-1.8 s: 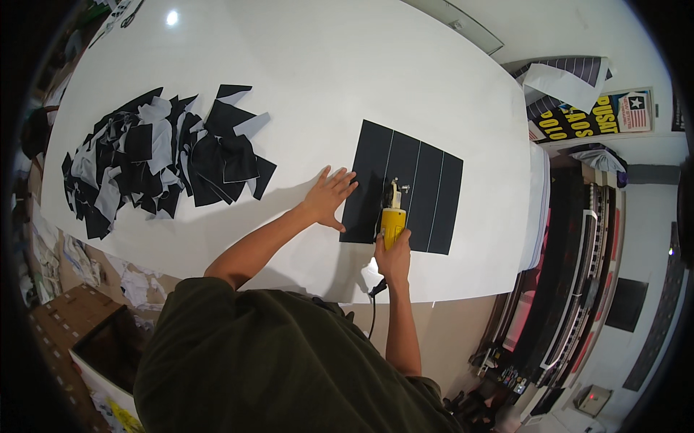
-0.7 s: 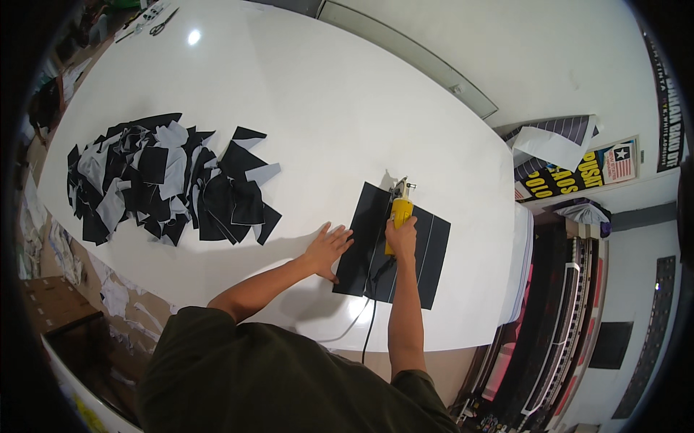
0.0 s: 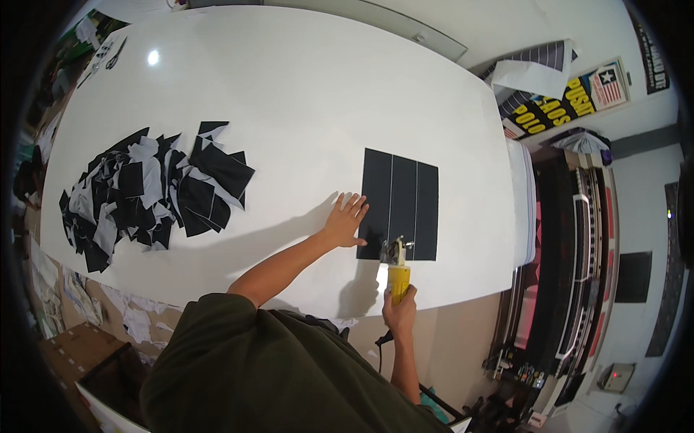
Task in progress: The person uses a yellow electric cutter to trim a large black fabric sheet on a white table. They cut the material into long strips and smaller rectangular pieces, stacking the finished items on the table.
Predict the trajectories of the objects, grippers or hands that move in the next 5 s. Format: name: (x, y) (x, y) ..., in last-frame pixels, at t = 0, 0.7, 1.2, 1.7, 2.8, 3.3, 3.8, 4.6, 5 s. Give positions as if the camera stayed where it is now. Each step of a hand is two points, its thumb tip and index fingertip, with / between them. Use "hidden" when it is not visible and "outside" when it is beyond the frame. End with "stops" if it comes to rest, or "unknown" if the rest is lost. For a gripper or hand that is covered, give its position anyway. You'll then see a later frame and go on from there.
yellow electric fabric cutter: (398, 277) (372, 297) (374, 284) (380, 247) (388, 180) (398, 167) (417, 260) (381, 301) (384, 289)
black fabric strip: (375, 204) (375, 204) (375, 204) (375, 204) (375, 204) (335, 198) (205, 153) stops
left hand: (360, 242)/(361, 203) (327, 256)/(338, 211) (328, 257)/(339, 211) (329, 257)/(339, 212) (330, 258)/(340, 213) (313, 217)/(312, 209) (355, 228)/(356, 193) unknown
right hand: (389, 292)/(407, 287) (362, 313)/(380, 307) (363, 299)/(380, 294) (369, 264)/(386, 260) (378, 193)/(397, 192) (390, 177)/(406, 181) (408, 274)/(422, 273) (369, 316)/(388, 311) (373, 302)/(389, 301)

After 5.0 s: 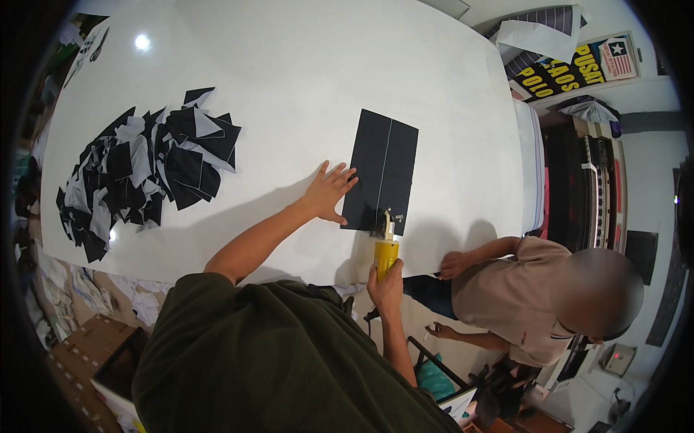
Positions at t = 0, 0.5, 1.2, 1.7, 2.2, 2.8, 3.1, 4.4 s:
yellow electric fabric cutter: (386, 252) (393, 211) (401, 164) (403, 143) (405, 136) (408, 36) (411, 34) (434, 135)
black fabric strip: (398, 178) (398, 178) (398, 178) (398, 178) (398, 178) (398, 178) (398, 178) (325, 228)
left hand: (342, 224)/(354, 179) (343, 224)/(355, 179) (344, 225)/(355, 180) (345, 225)/(354, 180) (345, 225)/(355, 180) (337, 214)/(334, 180) (333, 212)/(327, 187) (263, 231)/(268, 223)
right hand: (374, 267)/(391, 264) (382, 228)/(399, 227) (391, 178)/(408, 178) (394, 156)/(412, 155) (395, 149)/(413, 147) (400, 48)/(415, 47) (405, 46)/(420, 47) (359, 137)/(380, 132)

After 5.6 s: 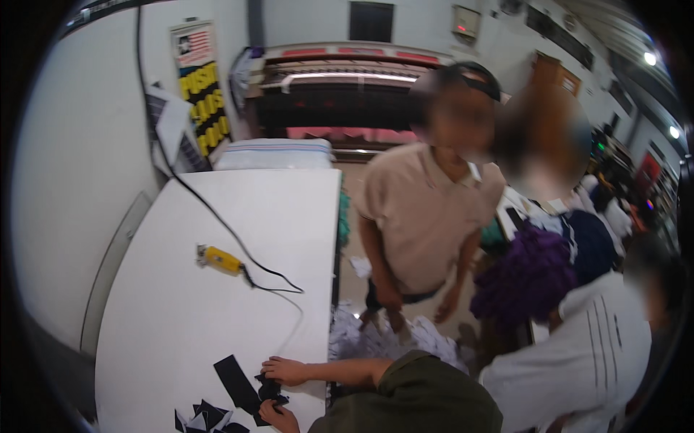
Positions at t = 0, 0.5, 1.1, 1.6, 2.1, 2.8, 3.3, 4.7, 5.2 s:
black fabric strip: (237, 385) (237, 385) (237, 385) (237, 385) (237, 385) (237, 385) (237, 385) (240, 409) (233, 417)
black fabric strip: (270, 390) (276, 376) (277, 375) (281, 385) (288, 401) (289, 379) (279, 362) (286, 396) (286, 389)
pile of black and gray fabric pieces: (206, 420) (206, 420) (206, 420) (206, 420) outside hidden hidden outside outside
left hand: (280, 404)/(276, 399) (276, 403)/(270, 398) (275, 402)/(271, 398) (292, 416)/(280, 413) (238, 431)/(223, 429) outside outside outside (284, 423)/(273, 427)
right hand: (279, 382)/(268, 377) (344, 345)/(353, 331) (328, 342)/(335, 338) (294, 363)/(280, 345) (258, 385)/(242, 375) (259, 369)/(245, 358) (279, 357)/(274, 340) (262, 368)/(248, 362) (279, 357)/(274, 348)

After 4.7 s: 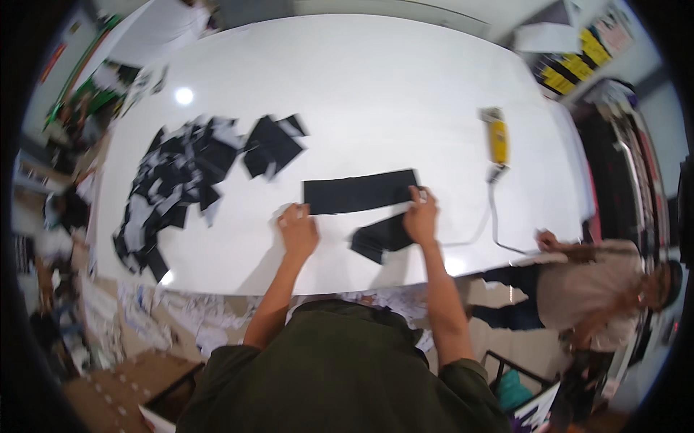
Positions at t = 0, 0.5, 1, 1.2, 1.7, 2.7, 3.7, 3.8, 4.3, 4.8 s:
black fabric strip: (274, 143) (274, 143) (274, 143) (274, 143) (274, 143) (274, 143) (274, 143) (268, 143) (268, 150) (273, 192)
black fabric strip: (382, 237) (391, 235) (361, 238) (354, 208) (356, 196) (357, 192) stops
left hand: (310, 222)/(304, 207) (350, 242)/(339, 229) (319, 247)/(316, 242) (304, 220)/(300, 214) (308, 194)/(296, 199) (305, 191)/(296, 198) (299, 166)/(291, 161) (297, 166)/(291, 161) (305, 163)/(302, 159) (250, 194)/(276, 170)
right hand: (410, 205)/(412, 189) (425, 222)/(433, 214) (412, 224)/(414, 225) (412, 202)/(414, 204) (411, 191)/(414, 191) (415, 191)/(417, 191) (415, 184)/(420, 179) (411, 182)/(416, 177) (318, 153)/(312, 164) (287, 167)/(290, 181)

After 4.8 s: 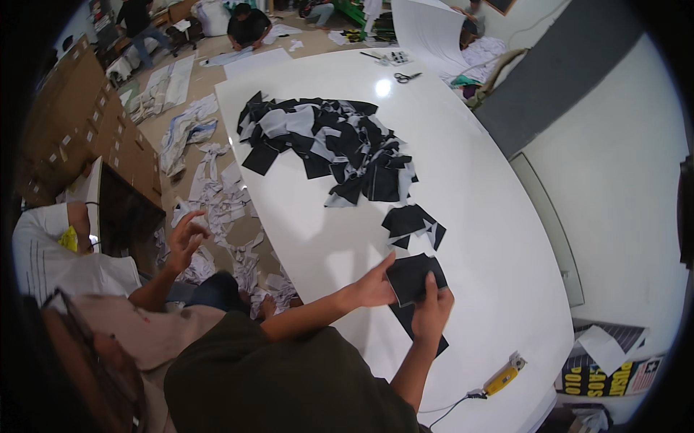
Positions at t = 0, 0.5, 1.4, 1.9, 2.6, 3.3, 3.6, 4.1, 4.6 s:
black fabric strip: (404, 221) (404, 221) (404, 221) (404, 221) (404, 221) (406, 220) (392, 240) (335, 242) (345, 251)
black fabric strip: (414, 277) (403, 279) (411, 325) (415, 317) stops
left hand: (394, 251)/(422, 263) (382, 228)/(393, 229) (383, 277)/(379, 277) (384, 274)/(379, 273) (384, 273)/(378, 272) (388, 232)/(384, 228) (387, 224)/(384, 230) (348, 228)/(337, 234) (328, 228)/(312, 233)
right hand: (431, 273)/(419, 279) (439, 331)/(432, 328) (436, 357)/(428, 363) (440, 346)/(437, 348) (442, 348)/(439, 350) (435, 325)/(436, 326) (396, 266)/(406, 259) (336, 249)/(349, 237) (352, 250)/(364, 250)

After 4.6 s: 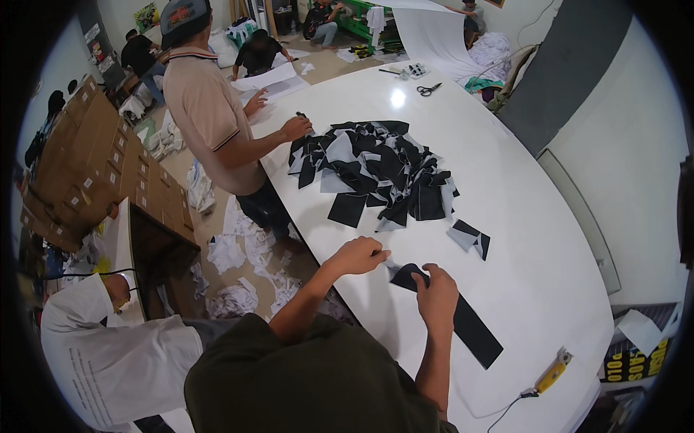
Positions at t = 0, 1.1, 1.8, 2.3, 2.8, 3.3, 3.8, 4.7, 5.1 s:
black fabric strip: (409, 276) (404, 293) (410, 307) (401, 310) (400, 311) (400, 309) (444, 316) (464, 329) (465, 330)
left hand: (388, 255)/(372, 261) (393, 305)/(387, 311) (363, 296)/(360, 299) (375, 276)/(366, 274) (368, 278)/(361, 278) (362, 278)/(355, 281) (417, 274)/(409, 274) (440, 289)/(432, 289) (439, 291)/(433, 290)
right hand: (417, 274)/(427, 272) (445, 286)/(450, 283) (473, 307)/(473, 305) (444, 337)/(450, 335) (443, 338)/(449, 331) (451, 332)/(457, 329) (479, 349)/(478, 349) (494, 354)/(500, 352) (495, 355)/(501, 353)

